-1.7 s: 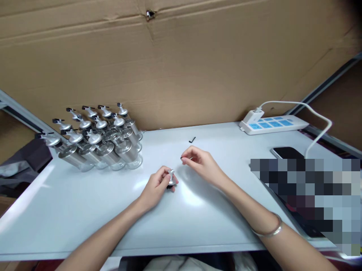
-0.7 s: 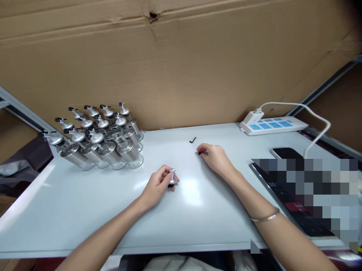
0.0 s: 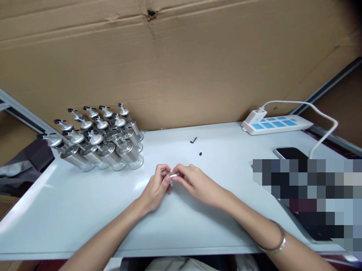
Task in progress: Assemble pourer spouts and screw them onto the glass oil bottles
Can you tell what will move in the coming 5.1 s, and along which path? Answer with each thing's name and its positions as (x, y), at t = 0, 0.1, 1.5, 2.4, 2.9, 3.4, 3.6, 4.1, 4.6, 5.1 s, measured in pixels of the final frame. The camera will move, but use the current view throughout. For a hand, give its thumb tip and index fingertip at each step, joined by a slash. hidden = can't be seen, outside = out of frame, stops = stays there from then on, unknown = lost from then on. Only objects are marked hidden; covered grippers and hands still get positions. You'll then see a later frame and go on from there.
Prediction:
black rubber stopper: (169, 176) (168, 175) (166, 184) (164, 178) (166, 179) (169, 180) (168, 179) (167, 176) stops
left hand: (168, 175)/(170, 174) (170, 177)/(170, 170) (166, 181)/(160, 190) (164, 166)/(160, 182) (162, 174)/(165, 177) (169, 182)/(169, 178) (167, 177)/(166, 179) (165, 174)/(165, 178) (163, 169)/(163, 180) (167, 165)/(162, 181)
right hand: (173, 176)/(173, 180) (176, 173)/(176, 176) (169, 181)/(174, 191) (172, 181)/(174, 183) (172, 178)/(175, 187) (173, 178)/(179, 188) (171, 178)/(176, 189) (170, 175)/(178, 187) (173, 176)/(174, 182) (179, 175)/(172, 171)

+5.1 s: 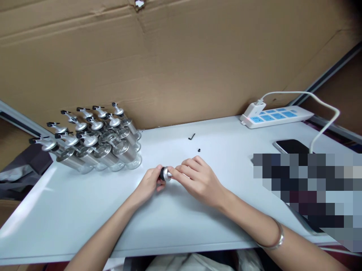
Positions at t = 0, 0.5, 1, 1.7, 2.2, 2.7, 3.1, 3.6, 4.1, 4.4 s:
silver metal pourer spout: (167, 175) (167, 178) (182, 155) (193, 141) (179, 155) (172, 167) (161, 158) stops
black rubber stopper: (162, 174) (161, 177) (162, 167) (162, 140) stops
left hand: (165, 163)/(160, 180) (164, 169)/(160, 182) (163, 170)/(159, 168) (159, 141)/(162, 139) (173, 168)/(172, 149) (173, 173)/(173, 161) (160, 162)/(160, 152) (161, 162)/(160, 149) (90, 143)/(77, 139) (88, 142)/(91, 141)
right hand: (176, 173)/(170, 170) (177, 181)/(170, 181) (184, 156)/(183, 156) (199, 143)/(193, 141) (184, 154)/(187, 156) (177, 164)/(180, 165) (182, 157)/(183, 155) (185, 154)/(185, 152) stops

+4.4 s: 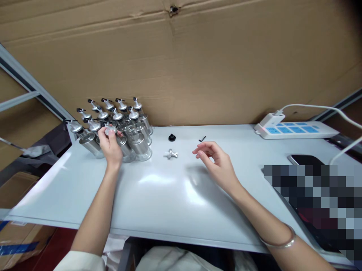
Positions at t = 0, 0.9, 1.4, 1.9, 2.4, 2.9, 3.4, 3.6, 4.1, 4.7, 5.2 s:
steel-sleeved glass oil bottle: (124, 148) (184, 174) (195, 179) (198, 184) (199, 187) (202, 189) (202, 188) (201, 183) (167, 174) (125, 153) (124, 147)
silver pourer spout with black stopper: (110, 130) (181, 155) (197, 159) (199, 165) (202, 164) (206, 170) (208, 165) (208, 153) (212, 145) stops
black spout flip lid: hidden (181, 148) (196, 152) (200, 156) (205, 152) (210, 162) (216, 150) (207, 136) (210, 132) stops
left hand: (110, 129)/(111, 129) (179, 158)/(184, 150) (193, 163)/(203, 159) (194, 172)/(204, 163) (195, 169)/(207, 166) (198, 177)/(207, 180) (198, 174)/(206, 174) (200, 175)/(206, 174) (161, 162)/(167, 159) (116, 135)/(112, 132) (117, 132)/(110, 124)
right hand: (198, 152)/(198, 149) (207, 151)/(200, 150) (205, 172)/(196, 148) (199, 176)/(207, 150) (202, 175)/(206, 155) (200, 191)/(213, 158) (210, 176)/(212, 154) (221, 153)/(206, 147) (221, 139)/(207, 145) (222, 138)/(213, 137) (223, 141)/(217, 137)

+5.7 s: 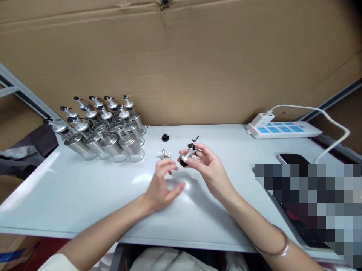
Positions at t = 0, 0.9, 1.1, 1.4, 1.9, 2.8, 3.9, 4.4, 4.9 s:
silver pourer spout with black stopper: (186, 158) (174, 176) (171, 180) (178, 184) (177, 182) (177, 178) (175, 178) (179, 179) (175, 189)
black spout flip lid: (191, 146) (178, 168) hidden hidden hidden hidden hidden (181, 168) (178, 179)
left hand: (178, 179)/(173, 164) (176, 182)/(172, 174) (174, 183)/(172, 179) (180, 190)/(175, 181) (179, 186)/(173, 179) (176, 180)/(178, 173) (173, 177)/(176, 173) (183, 179)/(177, 171) (185, 197)/(179, 198)
right hand: (187, 157)/(191, 148) (177, 172)/(172, 166) (174, 175)/(171, 169) (176, 173)/(178, 177) (180, 170)/(180, 179) (178, 167)/(186, 175) (178, 170)/(186, 189) (174, 172)/(184, 171) (170, 183)/(180, 182)

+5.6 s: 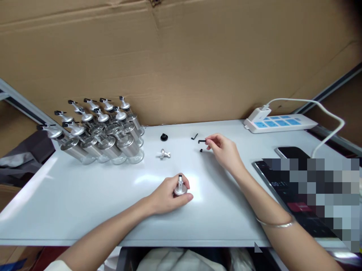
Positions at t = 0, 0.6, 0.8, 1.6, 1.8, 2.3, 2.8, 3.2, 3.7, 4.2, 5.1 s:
silver pourer spout with black stopper: (180, 188) (180, 182) (180, 182) (184, 176) (184, 176) (182, 175) (177, 174) (176, 174) (178, 175) (178, 176) (177, 173)
tiny black spout tip: (180, 176) (178, 173) (177, 172) (186, 164) (187, 164) (188, 164) (185, 167) (185, 167) (185, 168) (188, 171) (206, 152)
left hand: (191, 197)/(186, 190) (187, 186)/(182, 177) (186, 191)/(179, 180) (187, 184)/(183, 174) (186, 183)/(183, 173) (183, 180)/(183, 173) (176, 174)/(177, 174) (179, 174)/(177, 175) stops
right hand: (208, 140)/(205, 143) (209, 146)/(199, 143) (206, 147)/(198, 146) (199, 147)/(196, 135) (201, 144)/(197, 135) (200, 146)/(194, 139) (186, 167)/(182, 169) (185, 167)/(184, 171) (187, 168)/(189, 173) (183, 166)/(194, 178) (208, 152)/(207, 154)

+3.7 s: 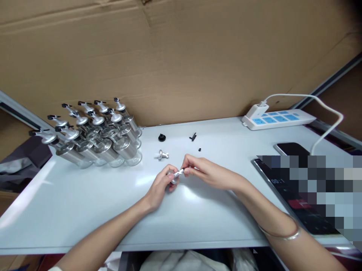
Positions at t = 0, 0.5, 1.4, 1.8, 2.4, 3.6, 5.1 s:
tiny black spout tip: (183, 169) (185, 172) (204, 152) stops
left hand: (175, 172)/(176, 177) (176, 174)/(176, 178) (177, 173)/(176, 176) (177, 175)/(175, 172) (176, 179)/(174, 169) (173, 177)/(173, 175) (172, 182)/(173, 176)
right hand: (185, 169)/(187, 174) (181, 167)/(193, 179) (207, 152)/(205, 153) (199, 150)/(199, 152) (178, 171)/(189, 181) (177, 170)/(188, 184) (175, 177)/(183, 189)

